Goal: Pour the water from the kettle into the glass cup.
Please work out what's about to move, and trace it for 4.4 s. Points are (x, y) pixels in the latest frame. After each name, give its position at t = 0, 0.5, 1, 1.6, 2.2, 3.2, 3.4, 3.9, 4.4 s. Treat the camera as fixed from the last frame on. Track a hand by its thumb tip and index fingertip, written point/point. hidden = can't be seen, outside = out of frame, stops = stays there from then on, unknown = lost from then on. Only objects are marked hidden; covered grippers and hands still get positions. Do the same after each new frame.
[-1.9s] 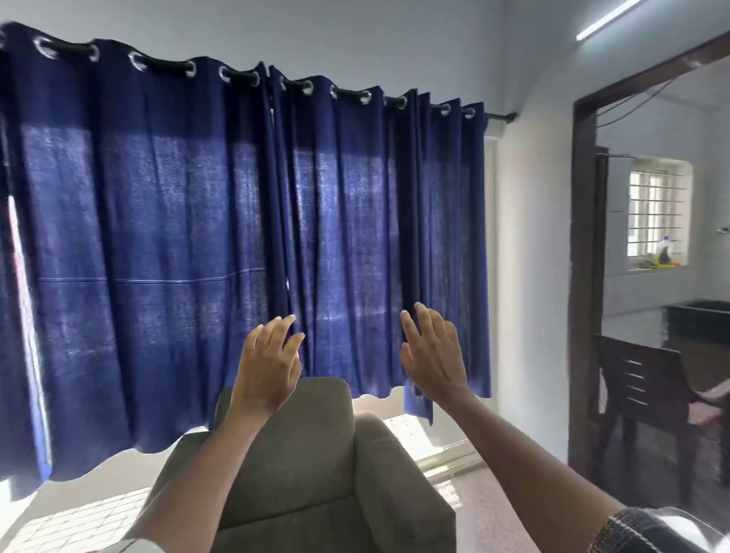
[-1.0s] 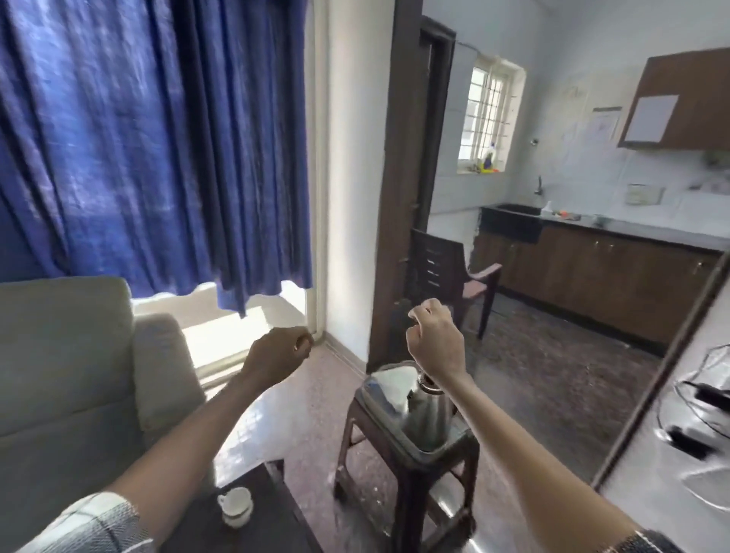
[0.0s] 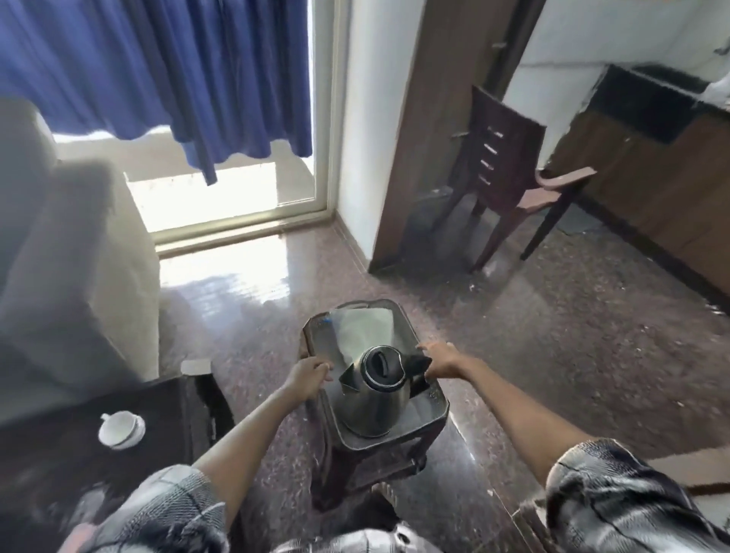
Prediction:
steel electric kettle with black handle: (376, 391) (377, 387) (381, 370) (295, 464) outside outside outside outside outside
left hand: (321, 367)/(328, 372) (339, 379)/(344, 379) (330, 365)/(338, 359) (171, 505)/(194, 481) outside unknown
right hand: (425, 379)/(418, 350) (420, 385)/(416, 377) (427, 356)/(425, 351) (342, 442)/(345, 421) outside outside outside outside outside

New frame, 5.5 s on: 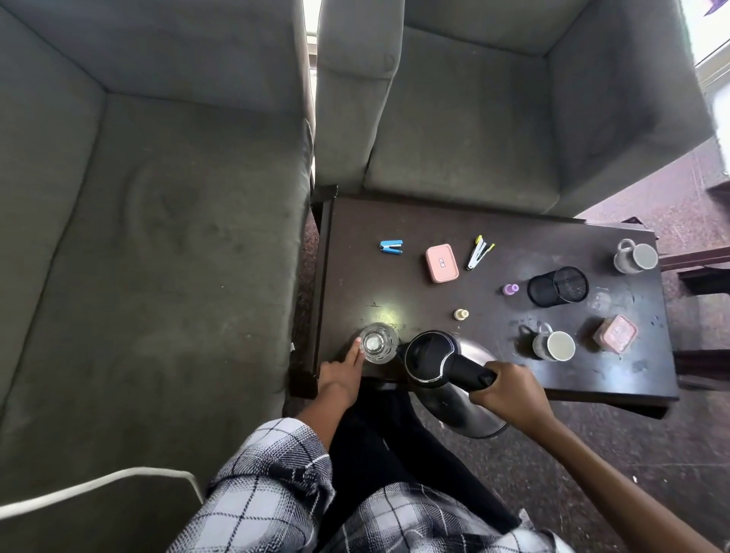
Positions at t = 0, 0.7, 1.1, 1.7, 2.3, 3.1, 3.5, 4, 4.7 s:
steel electric kettle with black handle: (452, 382) (453, 384) (457, 387) (458, 388) (462, 390) stops
right hand: (473, 397)/(494, 395) (475, 398)/(492, 396) (478, 402)/(494, 399) (479, 403)/(493, 399) (482, 404)/(494, 399) stops

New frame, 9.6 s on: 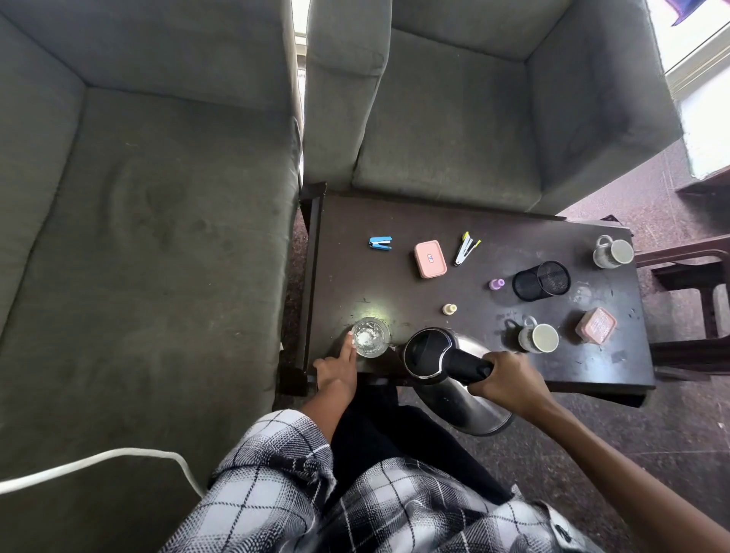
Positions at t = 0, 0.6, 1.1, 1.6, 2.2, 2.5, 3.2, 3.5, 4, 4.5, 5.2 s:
right hand: (471, 388)/(488, 385) (470, 388)/(485, 386) (470, 390)/(487, 387) (470, 389)/(486, 385) (472, 389)/(489, 385) (474, 390)/(490, 385) (476, 392)/(493, 388) (476, 391)/(494, 388) (479, 391)/(495, 387) (476, 386)/(493, 382) (465, 376)/(482, 370)

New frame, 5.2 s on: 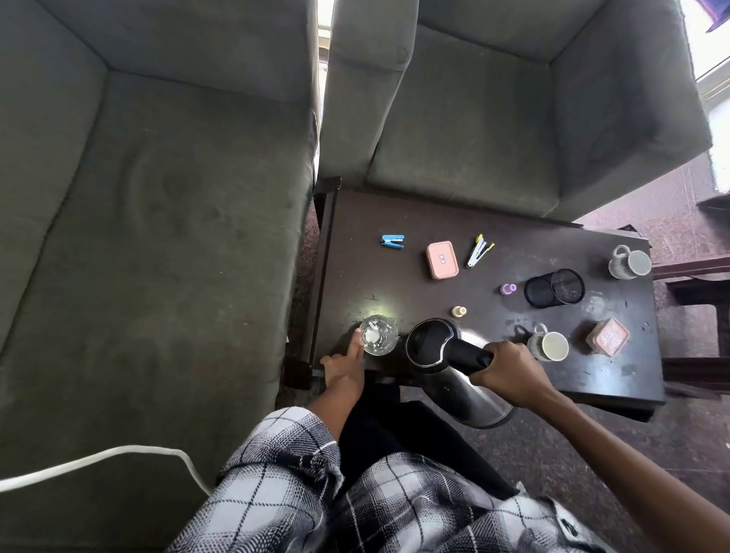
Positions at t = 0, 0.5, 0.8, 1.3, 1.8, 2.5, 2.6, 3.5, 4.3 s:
steel electric kettle with black handle: (455, 371) (455, 374) (454, 375) (446, 367) (506, 379) outside outside outside outside
left hand: (346, 374)/(360, 337) (348, 374)/(360, 337) (348, 375)/(360, 337) (368, 372)/(365, 341) (473, 314)/(491, 326) outside outside outside outside
right hand: (474, 380)/(492, 376) (472, 383)/(486, 379) (474, 387)/(488, 383) (478, 392)/(490, 387) (572, 427)/(577, 420) outside outside outside outside

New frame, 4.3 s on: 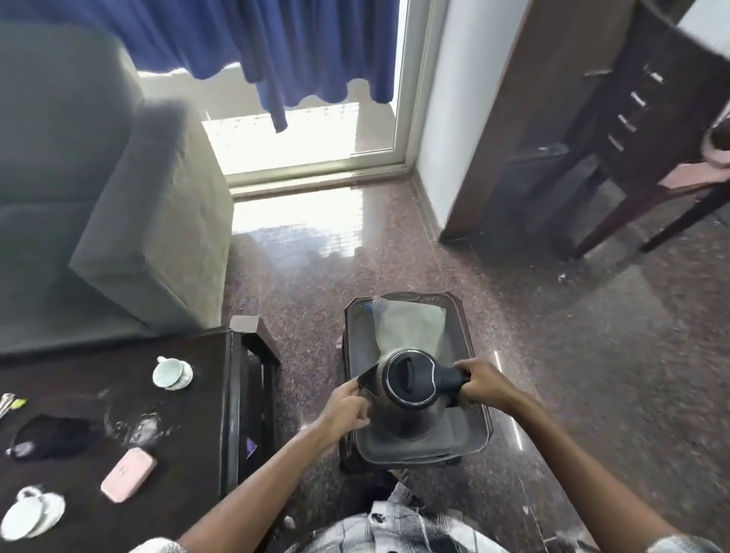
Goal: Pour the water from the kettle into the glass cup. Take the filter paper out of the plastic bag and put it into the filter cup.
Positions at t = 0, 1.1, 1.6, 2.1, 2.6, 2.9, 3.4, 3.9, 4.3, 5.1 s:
clear plastic bag with blue zip: (408, 325) (408, 325) (380, 308) (189, 411) outside outside outside outside outside outside
white filter paper: (409, 327) (409, 327) (382, 310) (189, 417) outside outside outside outside outside outside
left hand: (361, 418)/(381, 375) (365, 340)/(369, 335) (326, 354)/(338, 346) (103, 434)/(106, 445) outside outside outside outside outside outside
right hand: (469, 408)/(457, 394) (435, 323)/(437, 319) (400, 293)/(403, 290) (244, 412)/(236, 412) outside outside outside outside outside outside

